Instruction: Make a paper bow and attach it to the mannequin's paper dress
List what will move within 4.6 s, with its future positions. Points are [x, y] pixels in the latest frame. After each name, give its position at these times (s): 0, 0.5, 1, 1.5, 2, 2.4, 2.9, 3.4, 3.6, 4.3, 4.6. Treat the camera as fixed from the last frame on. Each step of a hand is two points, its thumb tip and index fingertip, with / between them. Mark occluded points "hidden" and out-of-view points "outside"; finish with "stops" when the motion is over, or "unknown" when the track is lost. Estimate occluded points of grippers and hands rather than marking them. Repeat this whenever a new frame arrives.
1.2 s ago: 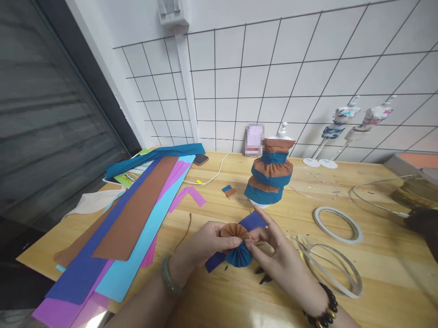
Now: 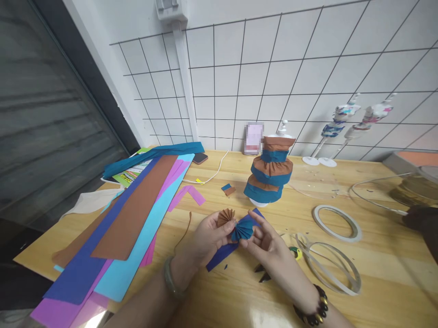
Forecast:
brown and teal pleated paper bow: [235, 226] [242, 233] [245, 234] [243, 237] [243, 238] [242, 239] [242, 240] [242, 242] [242, 243] [242, 244] [237, 244]
left hand: [236, 222]/[235, 219] [248, 233]/[244, 229] [251, 249]/[247, 230] [246, 240]/[243, 236] [246, 242]/[245, 238] [245, 243]/[242, 239] [241, 244]/[239, 243] [242, 238]/[239, 235] [241, 236]/[237, 237] [242, 248]/[242, 231] [239, 247]/[239, 227]
right hand: [243, 237]/[248, 213] [246, 233]/[250, 210] [249, 231]/[252, 210] [247, 234]/[251, 210] [246, 237]/[250, 212] [245, 236]/[250, 212] [244, 240]/[248, 216] [246, 240]/[248, 218] [245, 241]/[247, 219] [243, 242]/[246, 220] [241, 242]/[241, 219]

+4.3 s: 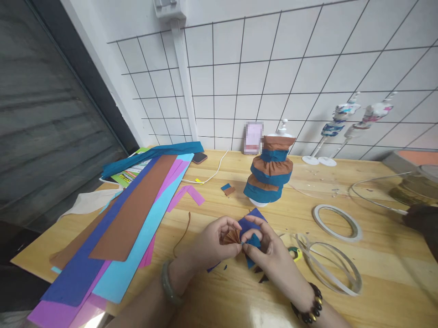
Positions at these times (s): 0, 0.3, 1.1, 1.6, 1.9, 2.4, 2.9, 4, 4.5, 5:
brown and teal pleated paper bow: [242, 244] [237, 245] [238, 242] [240, 240] [244, 239] [238, 242] [245, 231] [239, 237] stops
left hand: [242, 249]/[241, 232] [239, 248]/[238, 227] [237, 245]/[235, 221] [239, 244]/[237, 218] [234, 234]/[233, 214] [235, 231]/[233, 214] [244, 240]/[236, 212] [239, 239]/[235, 206] stops
right hand: [243, 243]/[246, 220] [241, 242]/[240, 219] [248, 229]/[250, 213] [243, 236]/[244, 216] [246, 232]/[248, 213] [243, 241]/[245, 215] [251, 230]/[256, 209] [245, 240]/[248, 212] [255, 228]/[251, 210] [255, 226]/[253, 211]

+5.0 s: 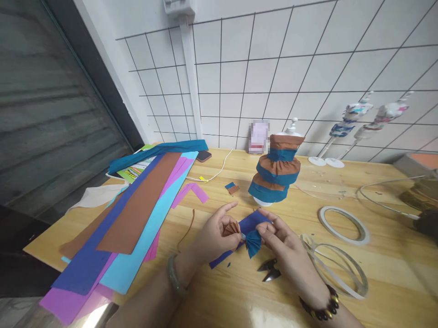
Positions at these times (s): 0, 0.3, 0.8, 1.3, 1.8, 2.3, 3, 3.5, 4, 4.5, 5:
brown and teal pleated paper bow: [244, 237] [246, 243] [238, 227] [234, 223] [235, 222] [241, 234] [242, 235] [241, 240] [245, 244] [249, 236] [245, 233]
left hand: [244, 238]/[237, 204] [246, 246]/[244, 210] [238, 228]/[232, 204] [234, 222]/[226, 202] [234, 222]/[228, 202] [242, 237]/[240, 208] [243, 237]/[238, 204] [245, 247]/[244, 208] [247, 250]/[243, 207] [248, 243]/[238, 203] [244, 237]/[239, 203]
right hand: [261, 225]/[258, 210] [254, 230]/[256, 214] [256, 230]/[258, 216] [248, 240]/[248, 238] [252, 241]/[249, 238] [247, 242]/[242, 236] [249, 242]/[243, 237] [250, 243]/[243, 239] [249, 246]/[248, 252] [251, 235]/[253, 243] [247, 237]/[246, 242]

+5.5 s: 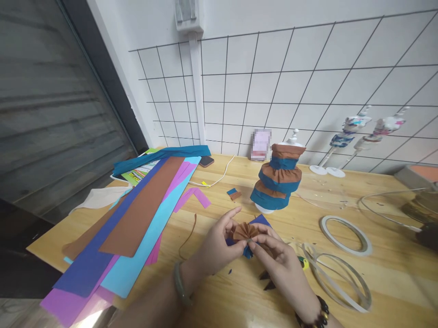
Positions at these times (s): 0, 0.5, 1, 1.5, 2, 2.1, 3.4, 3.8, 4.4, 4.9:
brown and teal pleated paper bow: [246, 240] [246, 241] [244, 241] [246, 241] [252, 262] [252, 267] [251, 246] [255, 238] [253, 239] [252, 240]
left hand: [246, 244]/[241, 208] [245, 246]/[242, 208] [242, 244]/[237, 204] [245, 249]/[239, 206] [249, 266]/[246, 210] [250, 273]/[248, 212] [255, 258]/[252, 244] [248, 243]/[248, 224] [240, 235]/[243, 218] [243, 243]/[243, 217]
right hand: [251, 242]/[248, 247] [248, 244]/[245, 251] [249, 246]/[243, 246] [256, 235]/[247, 232] [255, 251]/[249, 261] [255, 256]/[251, 267] [255, 247]/[255, 255] [257, 239]/[257, 247] stops

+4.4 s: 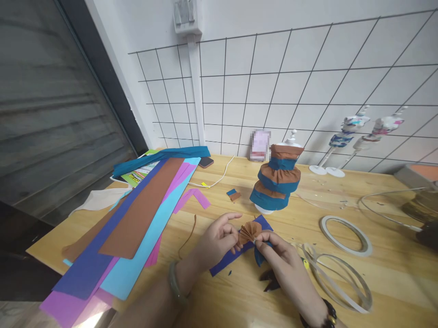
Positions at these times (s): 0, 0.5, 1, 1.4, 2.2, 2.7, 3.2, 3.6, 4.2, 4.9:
brown and teal pleated paper bow: [253, 240] [251, 241] [252, 239] [252, 238] [270, 220] [275, 212] [271, 209] [271, 208] [253, 203] [254, 202]
left hand: [239, 236]/[242, 218] [242, 244]/[242, 218] [247, 246]/[248, 224] [246, 248]/[254, 244] [247, 239]/[247, 227] [265, 227]/[264, 219] [273, 219]/[269, 205] [268, 222]/[263, 203] [251, 210]/[254, 205] [254, 210]/[255, 205]
right hand: [256, 239]/[256, 247] [254, 242]/[253, 248] [256, 240]/[256, 247] [256, 238]/[254, 244] [274, 225]/[269, 227] [281, 214]/[275, 211] [278, 212]/[275, 210] [276, 214]/[273, 209] [258, 207]/[256, 209] [258, 205]/[256, 208]

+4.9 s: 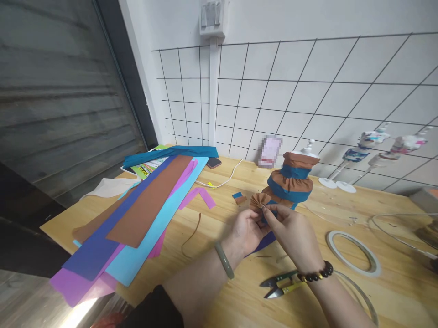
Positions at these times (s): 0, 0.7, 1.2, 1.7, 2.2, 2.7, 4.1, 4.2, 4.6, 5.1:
brown and teal pleated paper bow: [261, 207] [275, 204] [291, 198] [296, 204] [291, 202] [310, 191] [322, 190] [299, 211] [284, 220] [276, 220]
left hand: [260, 215]/[262, 210] [258, 213]/[259, 211] [257, 213]/[262, 210] [264, 206]/[262, 202] [275, 204]/[264, 199] [267, 188]/[257, 180] [297, 172]/[281, 151] [277, 164]/[268, 155] [258, 201]/[249, 188] [265, 215]/[264, 200]
right hand: [265, 210]/[263, 213] [281, 209]/[277, 213] [297, 203]/[293, 209] [303, 207]/[297, 212] [303, 206]/[302, 213] [320, 199]/[311, 197] [330, 193]/[328, 206] [306, 212]/[303, 224] [296, 219]/[301, 237] [292, 220]/[291, 237]

